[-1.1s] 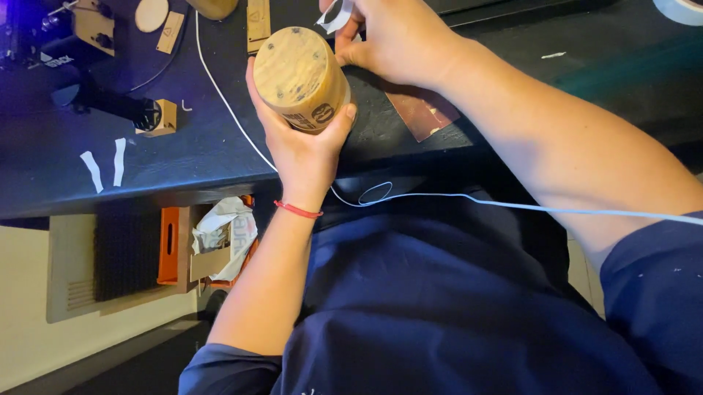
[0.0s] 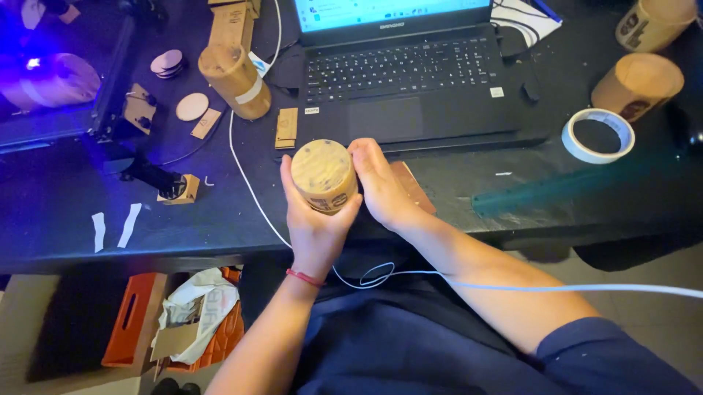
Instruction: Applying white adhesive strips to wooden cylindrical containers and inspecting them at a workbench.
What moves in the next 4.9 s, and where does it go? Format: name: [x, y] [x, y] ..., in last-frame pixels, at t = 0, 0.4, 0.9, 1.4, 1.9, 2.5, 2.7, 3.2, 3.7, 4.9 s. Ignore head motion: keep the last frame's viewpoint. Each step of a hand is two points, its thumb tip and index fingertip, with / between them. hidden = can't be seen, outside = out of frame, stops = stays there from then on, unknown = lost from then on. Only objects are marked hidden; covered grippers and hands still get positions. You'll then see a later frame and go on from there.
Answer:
white adhesive strip: hidden hidden [353, 141] [416, 129] [396, 170] [380, 134] [380, 120] [417, 204] [349, 144] [338, 139]
left hand: [358, 197]/[279, 152] [358, 196]/[280, 151] [361, 199]/[279, 154] [331, 217]/[279, 146] [334, 218]/[274, 145] [331, 225]/[290, 165] [325, 227]/[295, 170] [343, 254]/[332, 233] [347, 215]/[334, 212] [323, 211]/[321, 214]
right hand: [353, 148]/[343, 157] [353, 138]/[330, 150] [375, 125]/[344, 133] [431, 147]/[406, 121] [390, 215]/[397, 160] [383, 189]/[374, 134] [380, 166]/[379, 111] [411, 221]/[408, 198] [375, 189]/[344, 133] [379, 190]/[334, 129]

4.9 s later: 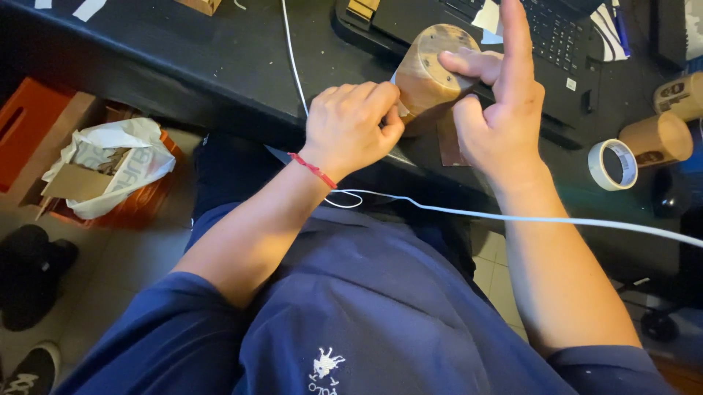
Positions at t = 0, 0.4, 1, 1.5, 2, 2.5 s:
wooden cylindrical container with dark logo: [433, 75] [432, 73] [432, 73] [428, 77] [418, 91] [413, 91]
white adhesive strip: [397, 93] [394, 89] [396, 94] [393, 89] [386, 88] [370, 77]
left hand: [388, 104]/[386, 107] [401, 117]/[391, 118] [404, 122]/[383, 102] [396, 119]/[387, 112] [375, 111]/[370, 113] [353, 89]/[351, 92]
right hand: [476, 108]/[511, 3] [471, 108]/[508, 7] [472, 111]/[508, 7] [471, 93]/outside [416, 8]/outside [415, 10]/outside

